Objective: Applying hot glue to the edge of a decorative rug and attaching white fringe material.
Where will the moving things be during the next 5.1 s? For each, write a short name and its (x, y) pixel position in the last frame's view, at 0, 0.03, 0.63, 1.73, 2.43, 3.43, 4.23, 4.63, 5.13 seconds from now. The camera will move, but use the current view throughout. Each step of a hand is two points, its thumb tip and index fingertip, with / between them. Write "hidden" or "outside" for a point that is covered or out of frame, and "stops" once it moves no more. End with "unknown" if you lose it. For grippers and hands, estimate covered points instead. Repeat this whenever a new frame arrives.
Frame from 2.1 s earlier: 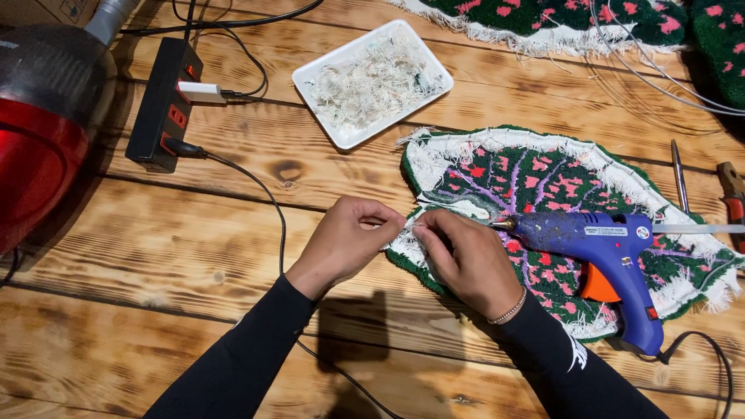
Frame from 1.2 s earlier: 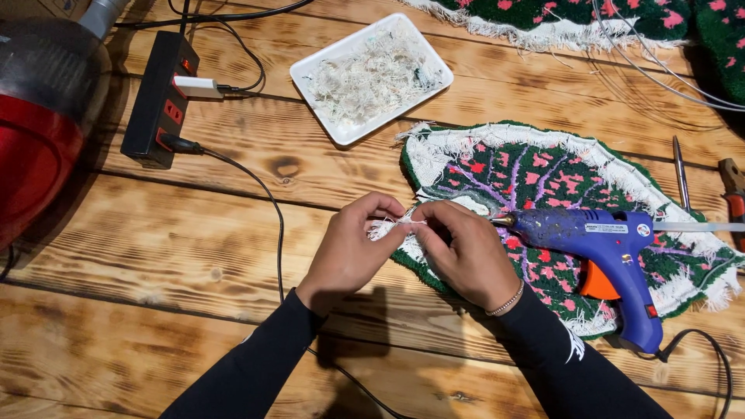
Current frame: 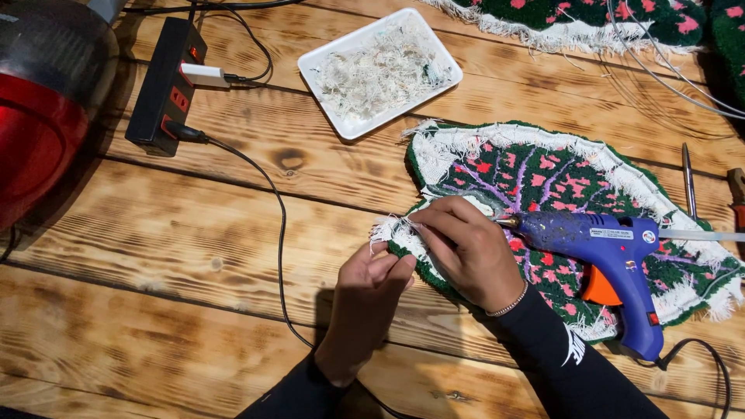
left hand: (409, 260)/(401, 240) (408, 261)/(403, 247) (425, 255)/(432, 268) (422, 253)/(433, 241) (424, 257)/(432, 243) (419, 258)/(427, 238) (415, 253)/(423, 240) (408, 245)/(408, 254) (410, 236)/(410, 242)
right hand: (420, 231)/(416, 218) (421, 231)/(417, 217) (424, 235)/(417, 216) (426, 247)/(419, 223) (423, 246)/(418, 229) (418, 251)/(412, 223) (415, 258)/(410, 220) (411, 262)/(409, 219) (413, 264)/(419, 216)

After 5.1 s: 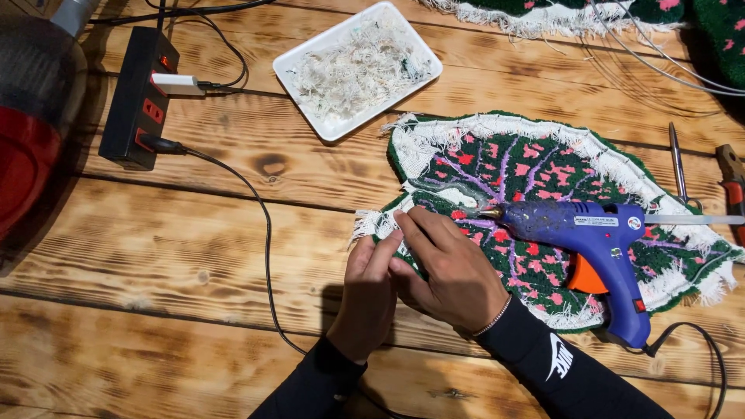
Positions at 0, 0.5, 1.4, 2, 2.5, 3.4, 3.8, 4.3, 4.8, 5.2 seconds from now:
leaf-shaped green and pink rug with white fringe: (545, 216) (543, 217) (548, 222) (551, 225) (550, 225) (547, 223) (554, 220) (566, 221) (564, 220) (558, 221)
left hand: (393, 236)/(394, 242) (388, 229)/(386, 256) (392, 236)/(401, 240) (391, 236)/(393, 238) (380, 239)/(385, 238) (381, 215)/(396, 244) (390, 210)/(400, 201) (385, 204)/(401, 221) (389, 207)/(402, 223) (397, 203)/(408, 209)
right hand: (397, 265)/(399, 216) (394, 266)/(400, 213) (402, 271)/(399, 220) (408, 269)/(400, 222) (414, 268)/(397, 225) (424, 266)/(407, 230) (417, 260)/(409, 230) (439, 321)/(435, 293) (504, 308)/(509, 273) (427, 300)/(448, 188)

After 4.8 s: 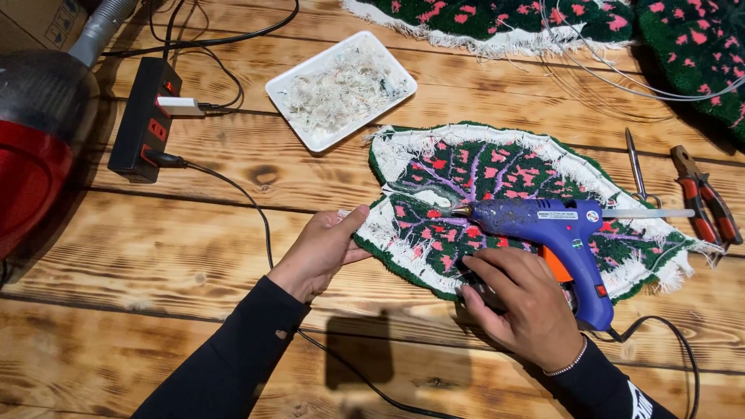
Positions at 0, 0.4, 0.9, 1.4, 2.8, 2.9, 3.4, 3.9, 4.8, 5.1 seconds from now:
leaf-shaped green and pink rug with white fringe: (521, 214) (514, 214) (508, 216) (508, 214) (511, 222) (513, 221) (520, 222) (512, 222) (502, 225) (501, 224)
pliers with red and black handles: (697, 190) (697, 190) (697, 190) (697, 190) (697, 190) (698, 182) (702, 158) (493, 165) (432, 186) (429, 184)
left hand: (364, 207)/(377, 223) (369, 202)/(382, 209) (368, 205)/(378, 216) (368, 204)/(378, 219) (377, 203)/(385, 216) (376, 202)/(389, 214) (379, 201)/(392, 209) (376, 202)/(388, 210) (373, 203)/(384, 208) (371, 202)/(383, 206)
right hand: (466, 293)/(469, 260) (394, 286)/(410, 184) (385, 271)/(390, 185) (384, 269)/(389, 190) (538, 144)/(548, 122) (621, 143)/(645, 123) (690, 185)/(730, 170) (517, 175)/(506, 149) (445, 202)/(441, 164) (443, 198)/(442, 159)

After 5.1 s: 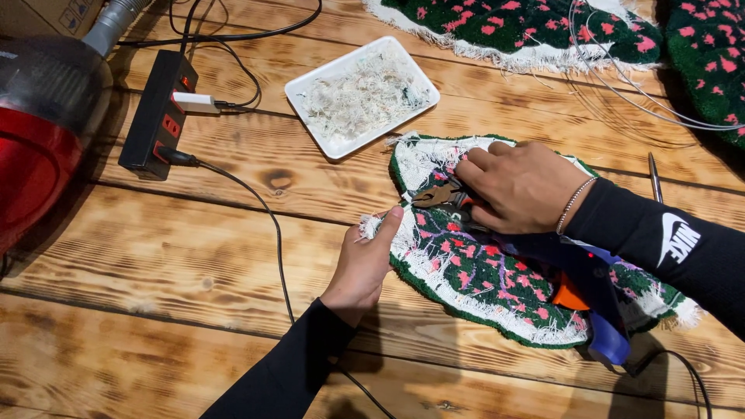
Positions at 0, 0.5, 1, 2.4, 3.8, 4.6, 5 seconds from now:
leaf-shaped green and pink rug with white fringe: (530, 241) (529, 241) (523, 243) (541, 249) (543, 243) stops
pliers with red and black handles: (459, 197) (449, 195) (444, 201) (475, 203) (470, 197) (475, 193) (479, 194)
left hand: (396, 211)/(408, 215) (393, 210)/(403, 215) (398, 207)/(411, 221) (411, 212)/(404, 236) (412, 204)/(414, 205) (417, 204)/(415, 223) (422, 206)/(423, 218)
right hand: (471, 211)/(472, 172) (460, 203)/(470, 167) (473, 203)/(482, 187) (488, 216)/(487, 188) (487, 224)/(482, 187) (495, 218)/(484, 186) (500, 219)/(482, 189)

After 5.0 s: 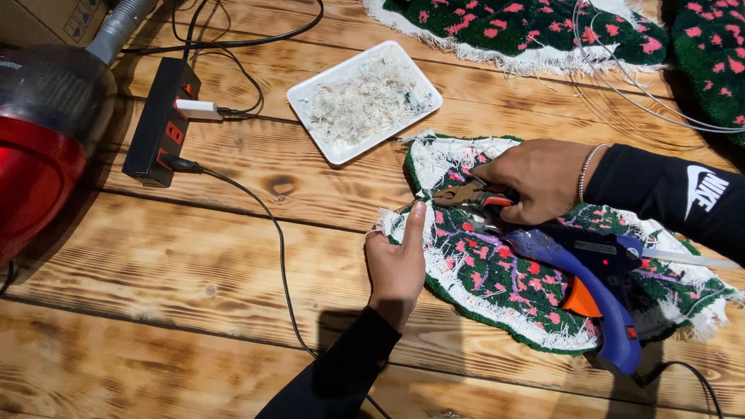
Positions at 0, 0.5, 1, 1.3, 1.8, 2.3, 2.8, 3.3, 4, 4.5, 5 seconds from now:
leaf-shaped green and pink rug with white fringe: (549, 243) (548, 243) (549, 243) (545, 245) (547, 245) (544, 246) (541, 244) (538, 247) (535, 248) stops
pliers with red and black handles: (478, 194) (471, 198) (467, 199) (479, 191) (484, 195) (480, 198) (477, 202) (474, 207) (475, 213) (479, 208) (499, 185)
left hand: (420, 207)/(422, 219) (420, 206)/(419, 231) (420, 207)/(419, 230) (415, 204)/(418, 209) (417, 205)/(414, 215) (411, 207)/(414, 201) (411, 208)/(418, 203) (410, 207)/(415, 203) (409, 207)/(416, 200) (400, 211)/(411, 203) (404, 211)/(417, 208)
right hand: (500, 219)/(481, 189) (505, 213)/(487, 177) (504, 208)/(486, 175) (508, 208)/(496, 166) (510, 215)/(490, 174) (506, 217)/(497, 184) (500, 219)/(494, 189) (499, 232)/(511, 208) (495, 244)/(512, 207) (496, 233)/(502, 200) (505, 214)/(527, 192)

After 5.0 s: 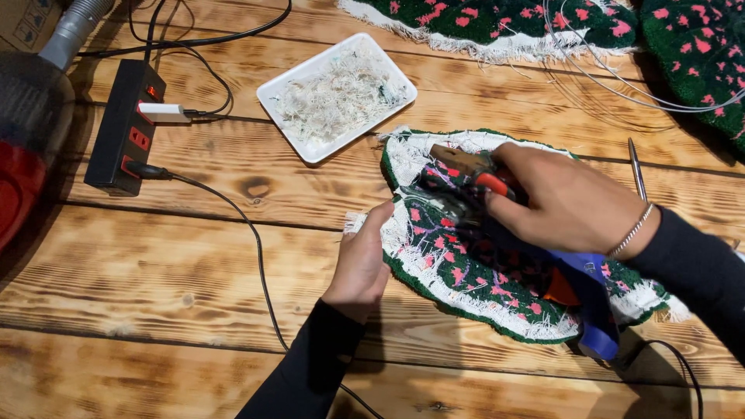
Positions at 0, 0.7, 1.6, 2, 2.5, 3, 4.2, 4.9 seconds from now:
leaf-shaped green and pink rug with white fringe: (517, 235) (530, 227) (523, 228) stops
blue hot glue gun with orange trigger: (570, 263) (570, 263) (570, 263) (570, 263) (570, 229) (596, 226) (610, 221) (608, 219)
pliers with red and black handles: (480, 173) (433, 299) (560, 174) (577, 126) (584, 135) stops
left hand: (388, 205)/(401, 202) (402, 201)/(419, 206) (378, 188)/(378, 175) (348, 178)/(353, 167) (376, 193)/(378, 170) (385, 198)/(387, 182) (453, 274)/(416, 196) (434, 244)/(416, 200)
right hand: (487, 202)/(507, 179) (442, 316)/(444, 291) (553, 199)/(563, 169) (569, 138)/(595, 116) (566, 287)/(600, 263) (597, 273)/(591, 263) (628, 263)/(605, 231) (625, 267)/(601, 232)

